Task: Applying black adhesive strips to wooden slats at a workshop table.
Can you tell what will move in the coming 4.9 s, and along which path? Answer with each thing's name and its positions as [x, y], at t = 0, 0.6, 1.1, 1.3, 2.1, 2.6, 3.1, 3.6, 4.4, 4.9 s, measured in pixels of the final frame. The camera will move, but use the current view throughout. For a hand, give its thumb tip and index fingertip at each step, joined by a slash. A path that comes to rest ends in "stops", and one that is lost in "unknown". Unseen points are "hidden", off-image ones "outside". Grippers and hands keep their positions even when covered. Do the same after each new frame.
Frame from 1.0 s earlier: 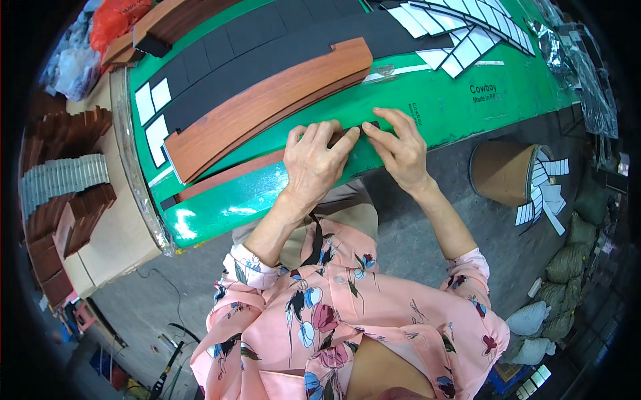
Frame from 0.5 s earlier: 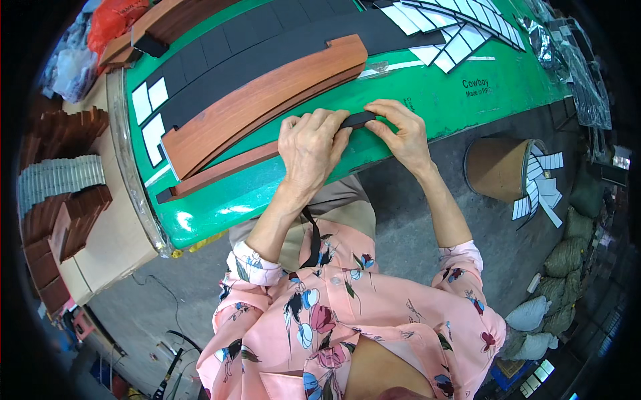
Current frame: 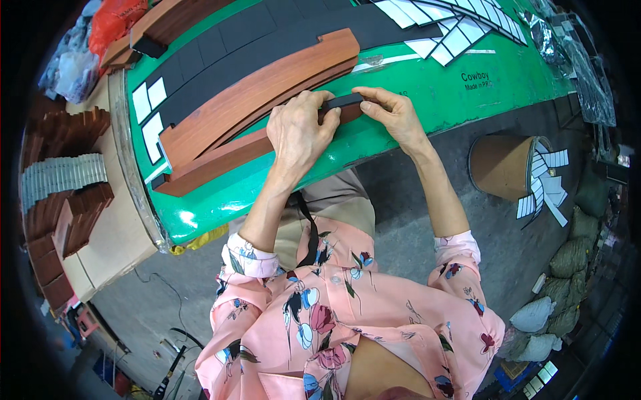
curved wooden slat with black ends: [254, 146] [257, 151] [256, 153] [255, 152] [255, 153] [255, 152] [256, 152] [257, 153] [257, 153] [254, 161]
black adhesive strip: [344, 101] [347, 115] [344, 119] [345, 119] [348, 117] [345, 118] [349, 116] [352, 110] [350, 111] [344, 117]
left hand: [335, 112]/[326, 98] [338, 128]/[333, 115] [337, 129]/[330, 116] [339, 128]/[332, 114] [336, 129]/[329, 118] [336, 129]/[329, 117] [340, 128]/[337, 117] [338, 123]/[336, 114] [335, 125]/[336, 114] [335, 136]/[349, 120]
right hand: [361, 105]/[353, 94] [361, 121]/[358, 102] [362, 121]/[359, 108] [369, 119]/[364, 111] [364, 120]/[359, 106] [363, 119]/[357, 106] [362, 121]/[356, 106] [366, 116]/[361, 97] [365, 117]/[362, 102] [359, 108]/[349, 97]

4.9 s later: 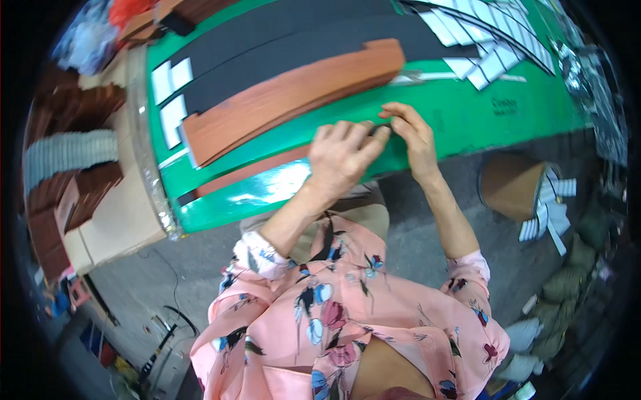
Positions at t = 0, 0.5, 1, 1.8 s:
curved wooden slat with black ends: [282, 158] [302, 141] [298, 133] [67, 211]
black adhesive strip: [381, 128] [402, 119] [421, 54] hidden
left hand: [370, 146]/[387, 133] [273, 195]/[270, 191] [183, 169]/[183, 160] [82, 207]/[68, 187]
right hand: [396, 121]/[386, 107] [414, 121]/[409, 106] [427, 70]/[429, 58] [417, 44]/[422, 35]

